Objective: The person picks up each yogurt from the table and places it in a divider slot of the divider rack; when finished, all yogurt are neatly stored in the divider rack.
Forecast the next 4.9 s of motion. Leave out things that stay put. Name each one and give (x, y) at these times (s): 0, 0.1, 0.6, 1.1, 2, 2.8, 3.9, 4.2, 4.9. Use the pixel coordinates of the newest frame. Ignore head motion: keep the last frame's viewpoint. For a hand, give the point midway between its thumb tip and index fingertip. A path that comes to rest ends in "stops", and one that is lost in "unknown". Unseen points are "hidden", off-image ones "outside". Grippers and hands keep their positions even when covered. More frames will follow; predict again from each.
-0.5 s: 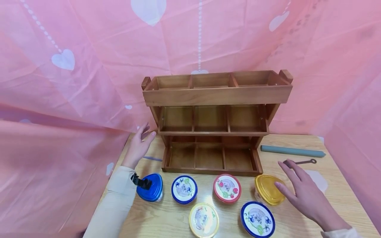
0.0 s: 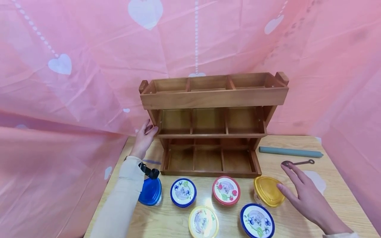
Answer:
yogurt cup with triangular yellow lid: (268, 192) (268, 192) (268, 192) (268, 192) (269, 191) (270, 187) (255, 158) (252, 155) (242, 155)
right hand: (286, 173) (286, 174) (287, 176) (283, 181) (279, 190) (279, 186) (264, 156) (261, 153) (251, 152)

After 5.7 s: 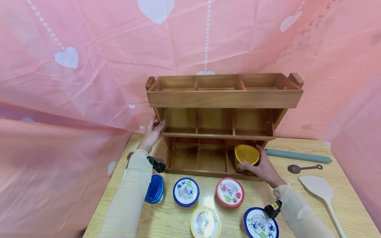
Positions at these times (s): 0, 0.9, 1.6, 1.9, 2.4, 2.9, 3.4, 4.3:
round yogurt cup with blue-rimmed lid: (261, 224) (261, 224) (261, 224) (261, 224) (261, 226) (261, 226) (260, 226) (260, 198)
right hand: (256, 153) (269, 173) (271, 206) (272, 212) (270, 222) (270, 223) (268, 222) (266, 197)

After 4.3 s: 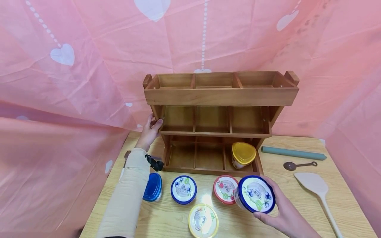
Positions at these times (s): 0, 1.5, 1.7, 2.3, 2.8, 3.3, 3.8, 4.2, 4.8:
round yogurt cup with blue-rimmed lid: (256, 194) (216, 150) (213, 149) (211, 148) stops
right hand: (262, 193) (223, 149) (220, 148) (218, 147) (216, 149) (216, 149) (218, 150) (222, 153) (235, 170)

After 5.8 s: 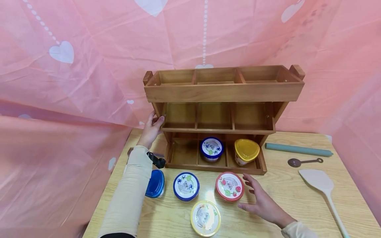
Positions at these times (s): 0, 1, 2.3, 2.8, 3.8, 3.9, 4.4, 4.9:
round yogurt cup with red-rimmed lid: (230, 186) (230, 186) (229, 176) (217, 165) (196, 151) (194, 151) (184, 145) (182, 144)
right hand: (246, 189) (238, 187) (237, 177) (226, 166) (205, 152) (202, 151) (192, 145) (189, 144)

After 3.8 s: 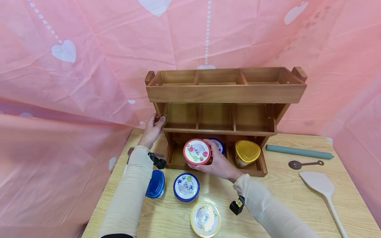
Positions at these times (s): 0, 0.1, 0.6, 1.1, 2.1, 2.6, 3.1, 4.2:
round yogurt cup with red-rimmed lid: (197, 152) (194, 151) (184, 145) (182, 145) (181, 148) stops
right hand: (206, 153) (203, 152) (192, 146) (190, 145) (190, 148) (190, 148) (190, 147) (209, 170)

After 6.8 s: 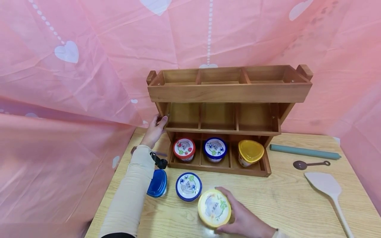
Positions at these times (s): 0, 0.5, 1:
round yogurt cup with yellow-rimmed lid: (214, 208) (244, 175) (257, 158)
right hand: (222, 206) (252, 176) (264, 161)

